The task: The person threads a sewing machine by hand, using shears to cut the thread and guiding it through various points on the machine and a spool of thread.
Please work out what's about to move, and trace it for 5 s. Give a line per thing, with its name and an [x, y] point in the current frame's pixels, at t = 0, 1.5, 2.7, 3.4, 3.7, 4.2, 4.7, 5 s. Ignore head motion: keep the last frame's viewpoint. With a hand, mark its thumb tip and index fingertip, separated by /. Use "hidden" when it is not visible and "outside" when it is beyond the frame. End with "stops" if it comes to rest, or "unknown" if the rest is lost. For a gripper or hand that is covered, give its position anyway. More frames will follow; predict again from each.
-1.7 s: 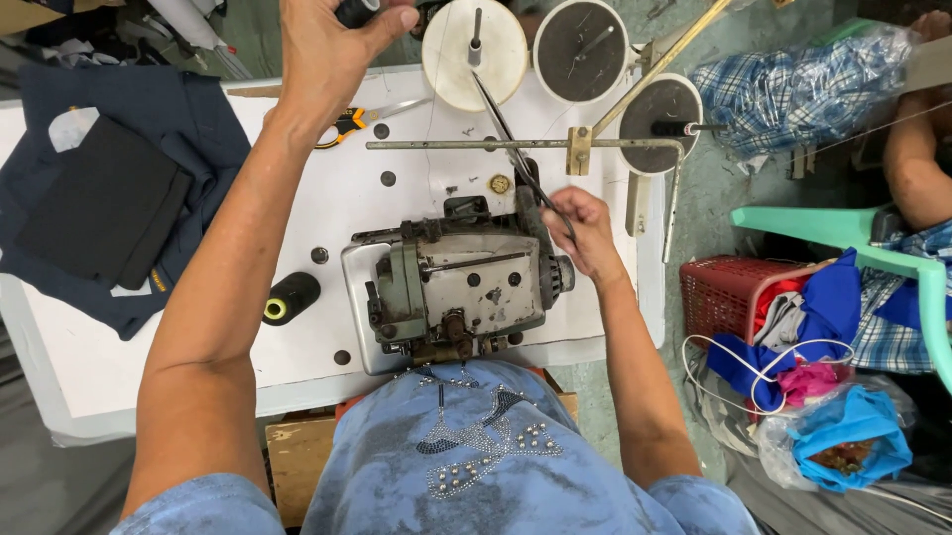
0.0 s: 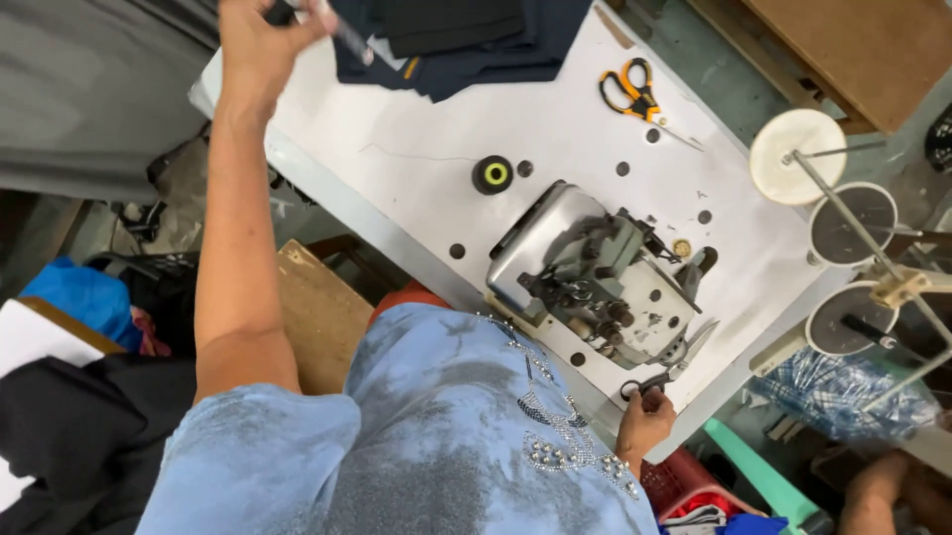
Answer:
small slim black thread spool: hidden outside [678, 364] [665, 242] [811, 66] [883, 120] [796, 160] [796, 160]
thin strand of black thread: hidden hidden hidden [720, 309] [681, 365] [669, 366] [664, 360] [686, 347]
right hand: [638, 386]/[654, 388] [390, 228]/[394, 229] [681, 376]/[707, 362] [684, 357]/[736, 337] [668, 388]/[682, 369] [659, 389]/[671, 369] [654, 380]/[666, 361] [679, 366]/[693, 350]

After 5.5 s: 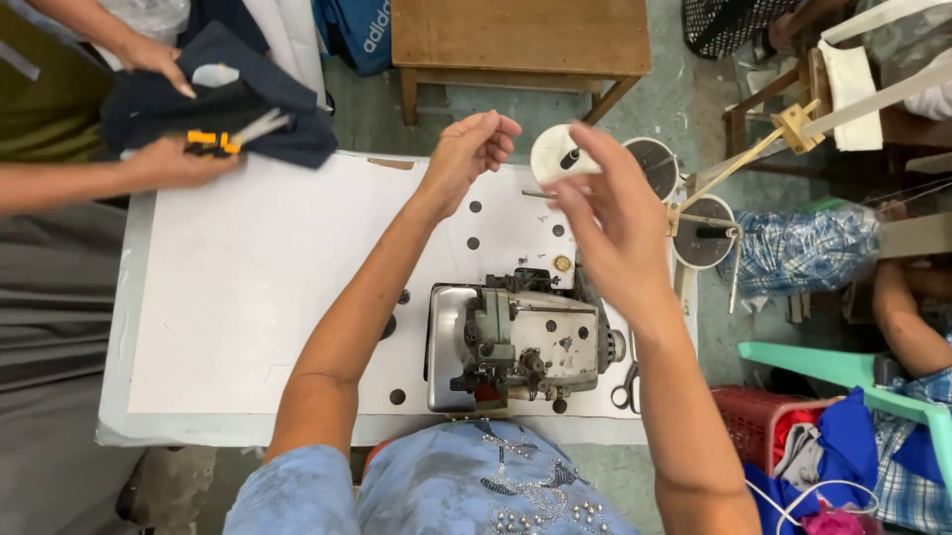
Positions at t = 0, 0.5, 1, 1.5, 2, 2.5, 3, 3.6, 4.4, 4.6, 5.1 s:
thin strand of black thread: [528, 160] [482, 145] [439, 169] [405, 178] [414, 166] [400, 171] [434, 166] [522, 153] [486, 149] [486, 163] [489, 145]
left hand: [493, 115]/[516, 127] [450, 121]/[467, 121] [370, 175]/[368, 157] [313, 188]/[307, 179] [413, 169]/[409, 168] [395, 176]/[394, 174] [429, 165]/[424, 162] [568, 121]/[565, 124] [477, 143]/[486, 133] [479, 168]/[485, 138] [464, 144]/[465, 121]
right hand: [568, 194]/[574, 134] [515, 159]/[502, 168] [527, 167]/[518, 178] [523, 174]/[513, 181] [416, 185]/[410, 175] [441, 195]/[433, 163] [445, 171]/[438, 163] [492, 183]/[488, 186] [495, 150]/[486, 146] [486, 155]/[477, 153] [509, 128]/[501, 134]

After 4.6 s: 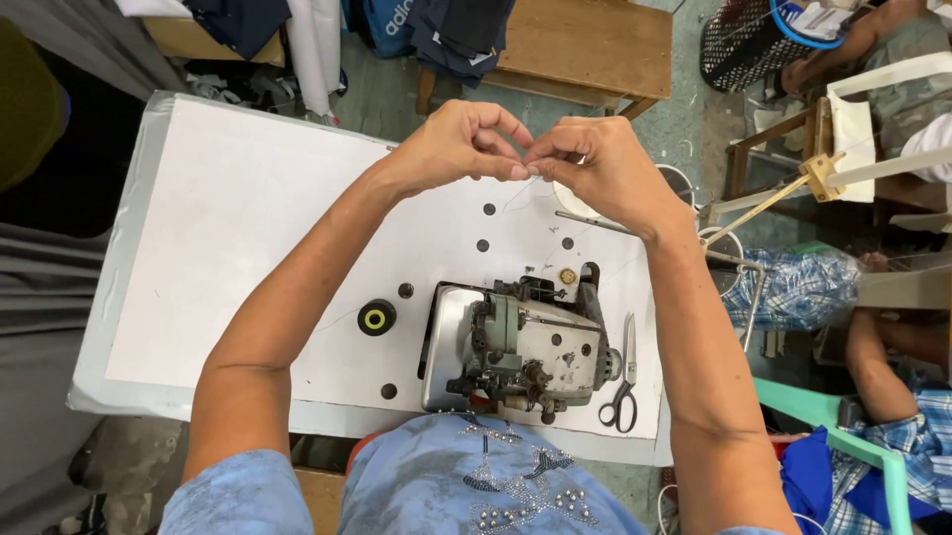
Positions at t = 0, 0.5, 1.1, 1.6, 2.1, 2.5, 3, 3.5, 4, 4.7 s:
thin strand of black thread: [530, 172] [537, 156] [541, 158] [541, 158] [534, 117] [547, 135] [550, 134] [537, 132] [533, 134] [556, 129]
left hand: [522, 176]/[531, 146] [513, 151]/[515, 127] [508, 155]/[513, 129] [505, 155]/[508, 130] [521, 139]/[529, 107] [514, 124]/[524, 137] [536, 142]/[547, 130] [529, 127]/[530, 128] [527, 126]/[523, 128] [548, 136]/[551, 99]
right hand: [532, 165]/[524, 162] [561, 141]/[551, 146] [583, 134]/[578, 137] [584, 135]/[579, 139] [538, 112]/[514, 122] [541, 138]/[539, 133] [538, 143]/[540, 136] [544, 141]/[545, 131] [541, 146]/[544, 133] [560, 128]/[563, 121]

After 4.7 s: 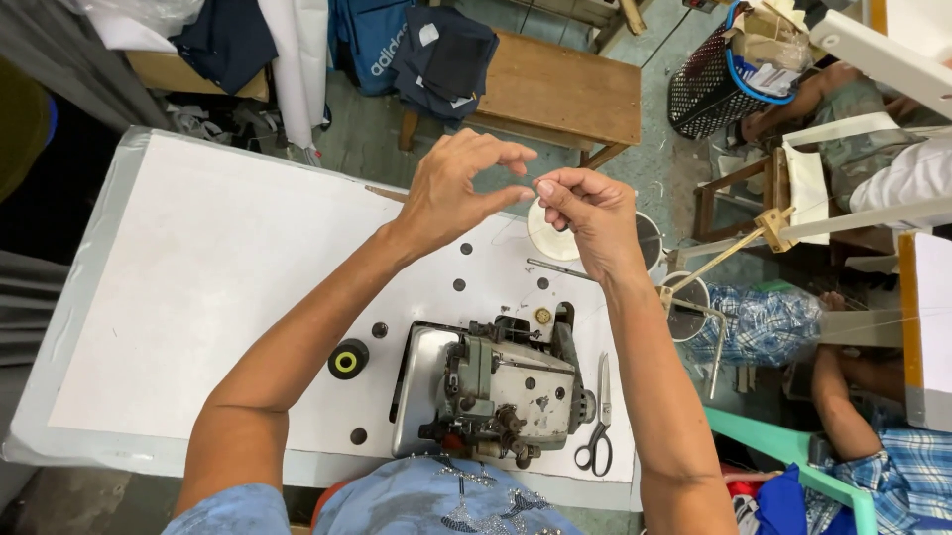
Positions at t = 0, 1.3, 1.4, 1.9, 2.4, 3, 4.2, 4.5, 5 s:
large black thread cone with yellow core: [348, 358] [348, 358] [348, 358] [348, 358] [348, 358] [348, 358] [348, 358] [348, 358] [366, 380]
thin strand of black thread: [534, 187] [540, 180] [541, 179] [537, 189] [536, 194] [524, 196] [522, 202] [511, 207] hidden
left hand: [527, 195]/[529, 162] [517, 170]/[529, 175] [525, 184]/[528, 170] [534, 189]/[533, 181] [531, 199]/[530, 189] [518, 200]/[517, 195] [504, 197]/[503, 200] [485, 220]/[486, 220] [375, 411]/[383, 365]
right hand: [538, 185]/[541, 178] [546, 182]/[546, 179] [550, 180]/[546, 182] [539, 188]/[537, 192] [539, 195]/[540, 195] [532, 197]/[528, 194] [543, 191]/[541, 188] [531, 191]/[527, 193] [488, 410]/[472, 399]

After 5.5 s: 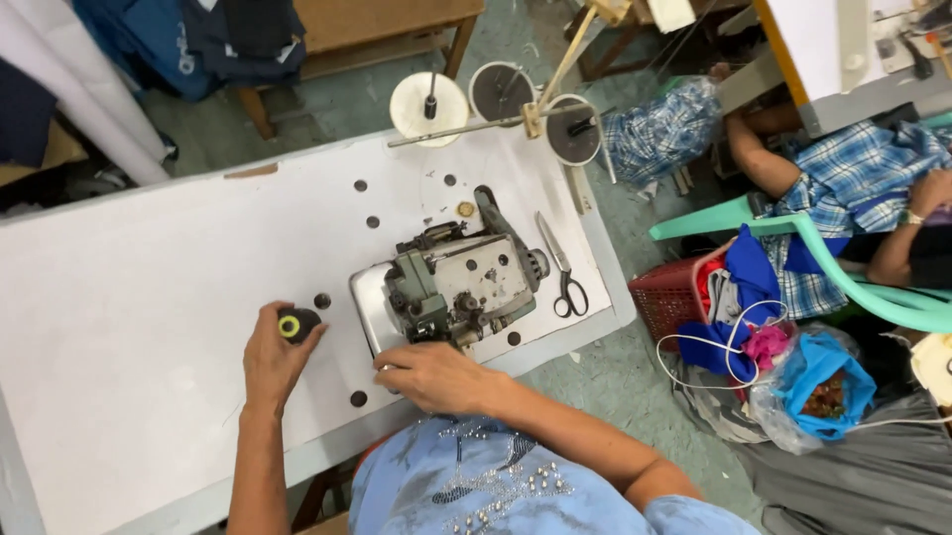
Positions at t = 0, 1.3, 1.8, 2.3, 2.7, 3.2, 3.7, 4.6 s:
large black thread cone with yellow core: [297, 324] [756, 172] [792, 157] [788, 141] [778, 128] [772, 129] [750, 147] [734, 149]
left hand: [324, 324]/[287, 306] [719, 205]/[721, 176] [708, 184]/[716, 175] [703, 169]/[710, 164] [684, 162]/[693, 159] [717, 158]/[687, 126] [676, 139]/[681, 126] [667, 158]/[674, 153]
right hand: [388, 378]/[384, 378] [707, 215]/[708, 177] [714, 204]/[750, 154] [709, 187]/[776, 130] [707, 173]/[750, 133] [719, 168]/[767, 132] [694, 190]/[686, 162] [673, 199]/[683, 151]

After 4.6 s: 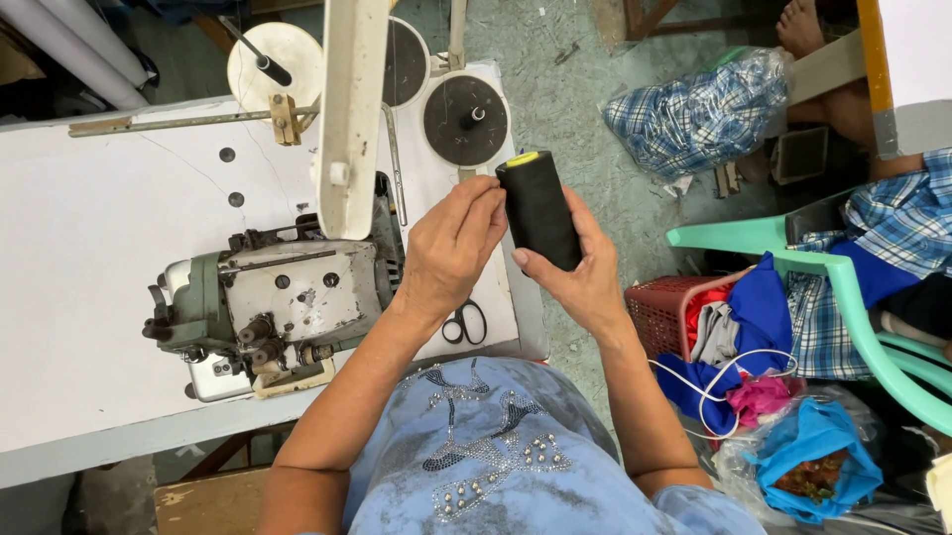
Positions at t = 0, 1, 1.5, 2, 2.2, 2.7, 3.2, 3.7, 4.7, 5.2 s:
large black thread cone with yellow core: [540, 211] [542, 213] [540, 220] [540, 233] [539, 235] [541, 244] [426, 333] [135, 436] outside outside
left hand: [497, 195]/[502, 191] [508, 205]/[500, 160] [506, 217]/[508, 158] [531, 249]/[514, 167] [533, 256]/[519, 166] [551, 279]/[529, 172] [446, 382]/[398, 287] [115, 485]/[52, 420] outside outside
right hand: [516, 250]/[550, 183] [530, 257]/[606, 172] [535, 273]/[578, 204] [536, 283]/[571, 217] [528, 285]/[573, 216] [523, 282]/[575, 222] [441, 328]/[476, 296] [204, 443]/[173, 363] [11, 338]/outside outside

